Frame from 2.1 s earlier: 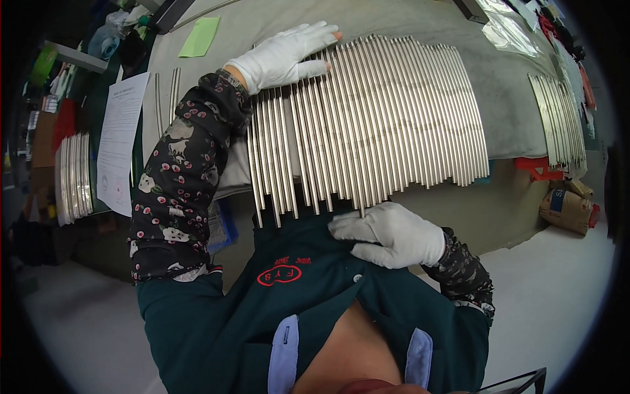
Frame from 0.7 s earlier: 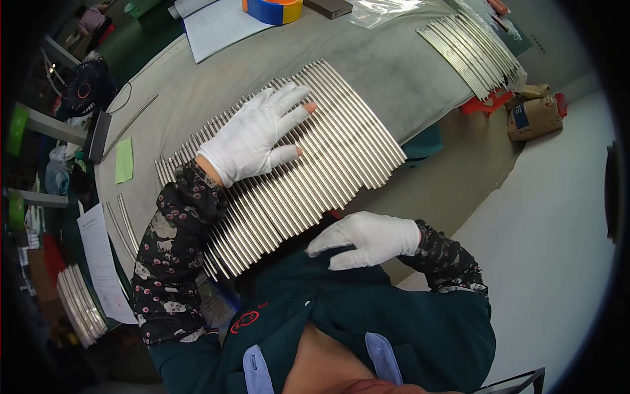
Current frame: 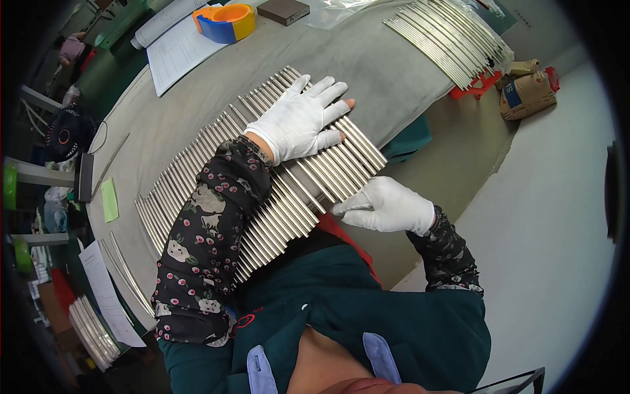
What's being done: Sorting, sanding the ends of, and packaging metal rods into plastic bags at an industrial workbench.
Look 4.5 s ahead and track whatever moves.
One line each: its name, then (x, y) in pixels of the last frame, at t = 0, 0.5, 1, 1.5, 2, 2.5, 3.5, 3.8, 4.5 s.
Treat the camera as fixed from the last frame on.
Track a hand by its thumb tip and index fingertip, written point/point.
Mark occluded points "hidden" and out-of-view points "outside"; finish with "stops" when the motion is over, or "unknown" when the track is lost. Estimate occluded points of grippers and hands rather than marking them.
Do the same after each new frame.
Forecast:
brown sanding block: (283, 11) (283, 11) (283, 11) (275, 16) (338, 28) (378, 85) (372, 88) (376, 90) (376, 164)
large row of metal rods: (261, 175) (262, 181) (255, 183) (243, 191) (242, 189) (247, 185) (240, 184) stops
left hand: (341, 135)/(349, 99) (330, 147)/(338, 107) (327, 152)/(336, 111) (329, 159)/(336, 120) (324, 158)/(332, 117) (319, 152)/(332, 124) (335, 147)/(336, 135) (349, 139)/(349, 130) (353, 135)/(348, 129)
right hand: (346, 220)/(338, 213) (383, 199)/(375, 199) (398, 147)/(390, 153) (287, 35)/(294, 6) (347, 47)/(357, 16) (372, 106)/(394, 76) (368, 108)/(390, 77) (377, 111)/(390, 80) (387, 189)/(380, 154)

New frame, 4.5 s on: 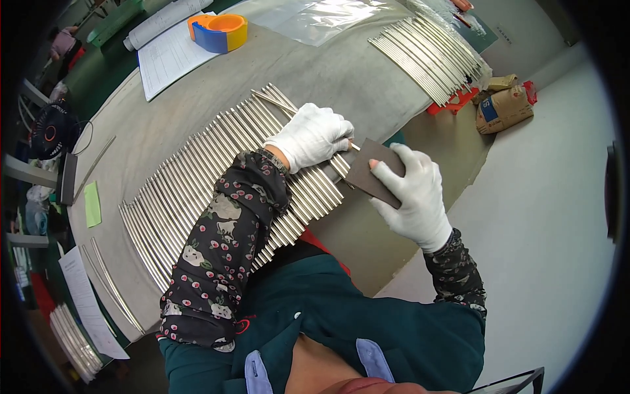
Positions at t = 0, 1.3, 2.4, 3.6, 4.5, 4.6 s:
brown sanding block: (377, 171) (382, 173) (403, 182) (375, 210) (352, 165) (377, 196)
left hand: (347, 144)/(342, 139) (348, 146)/(342, 142) (325, 169)/(341, 150) (325, 141)/(330, 114) (325, 143)/(321, 120) unknown
right hand: (379, 195)/(375, 163) (379, 194)/(379, 160) (397, 200)/(406, 172) (367, 227)/(379, 197) (349, 189)/(353, 153) (369, 213)/(378, 181)

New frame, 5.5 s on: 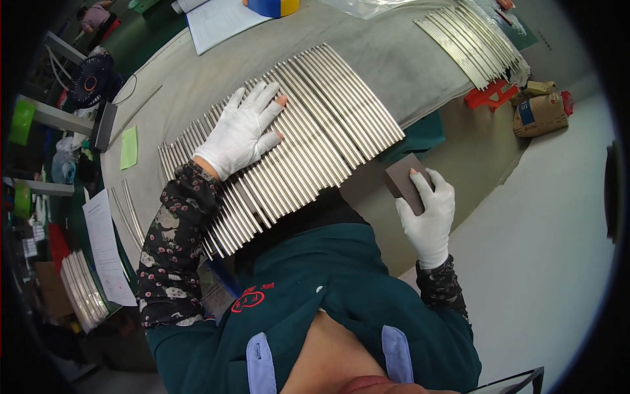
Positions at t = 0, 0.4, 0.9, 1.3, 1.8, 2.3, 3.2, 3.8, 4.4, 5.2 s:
brown sanding block: (411, 183) (369, 195) (401, 192) (412, 181) (419, 175) (418, 171) (379, 157) (422, 122) (457, 118) (386, 159)
single metal rod: hidden hidden hidden hidden (320, 114) (325, 116) (333, 100) stops
left hand: (281, 135)/(282, 97) (298, 121)/(300, 85) (296, 125)/(301, 90) (324, 146)/(332, 104) (329, 133)/(341, 119) (337, 147)/(343, 139) (361, 130)/(362, 122) (364, 131)/(364, 124) stops
right hand: (399, 204)/(413, 174) (362, 217)/(375, 183) (390, 213)/(406, 181) (401, 203)/(419, 169) (406, 195)/(425, 162) (408, 193)/(426, 159) (381, 175)/(378, 141) (418, 142)/(424, 110) (445, 137)/(457, 107) (388, 177)/(383, 141)

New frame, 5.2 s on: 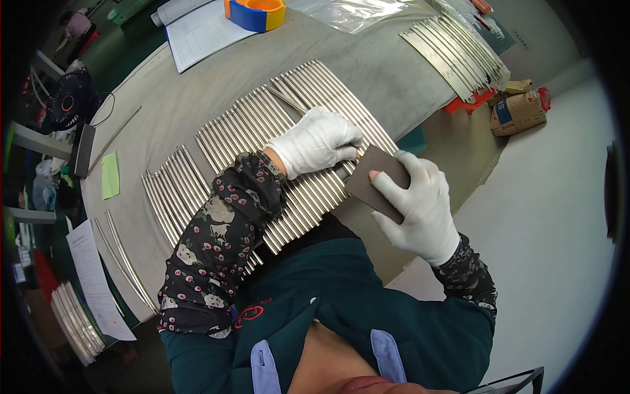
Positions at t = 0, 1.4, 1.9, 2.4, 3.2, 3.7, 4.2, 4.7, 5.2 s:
brown sanding block: (380, 183) (410, 176) (416, 172) (432, 165) (427, 158) (387, 210) (364, 220) (385, 215) (386, 179)
large row of metal rods: (268, 165) (278, 160) (282, 158) (281, 156) (273, 168) (288, 164) (283, 167) (276, 167) (274, 169)
left hand: (355, 157)/(350, 147) (345, 129)/(349, 94) (361, 119)/(364, 89) (352, 120)/(359, 91) (262, 182)/(268, 133) (298, 151)/(302, 107) (297, 154)/(300, 109) (278, 164)/(281, 112) (231, 222)/(231, 175)
right hand: (382, 200)/(378, 166) (403, 195)/(414, 166) (407, 192)/(418, 162) (421, 184)/(437, 154) (419, 176)/(432, 145) (378, 234)/(388, 201) (358, 243)/(366, 210) (379, 238)/(391, 204) (382, 203)/(392, 162)

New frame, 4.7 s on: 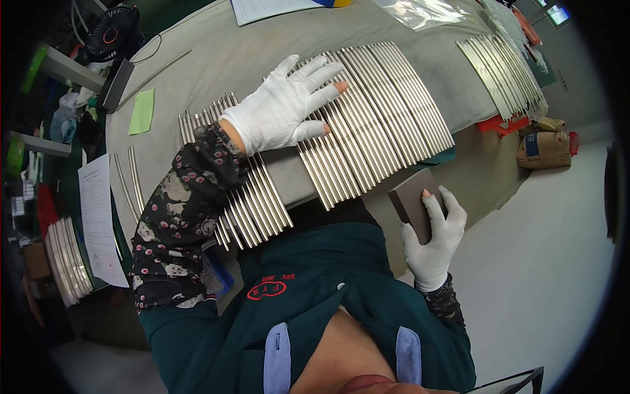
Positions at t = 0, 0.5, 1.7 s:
brown sanding block: (418, 205) (428, 170) (316, 235)
large row of metal rods: (320, 136) (312, 140) (346, 129)
left hand: (328, 130)/(340, 82) (266, 179)/(276, 131) (270, 118)/(270, 81)
right hand: (407, 227)/(427, 194) (419, 192)/(437, 154) (331, 244)/(313, 249)

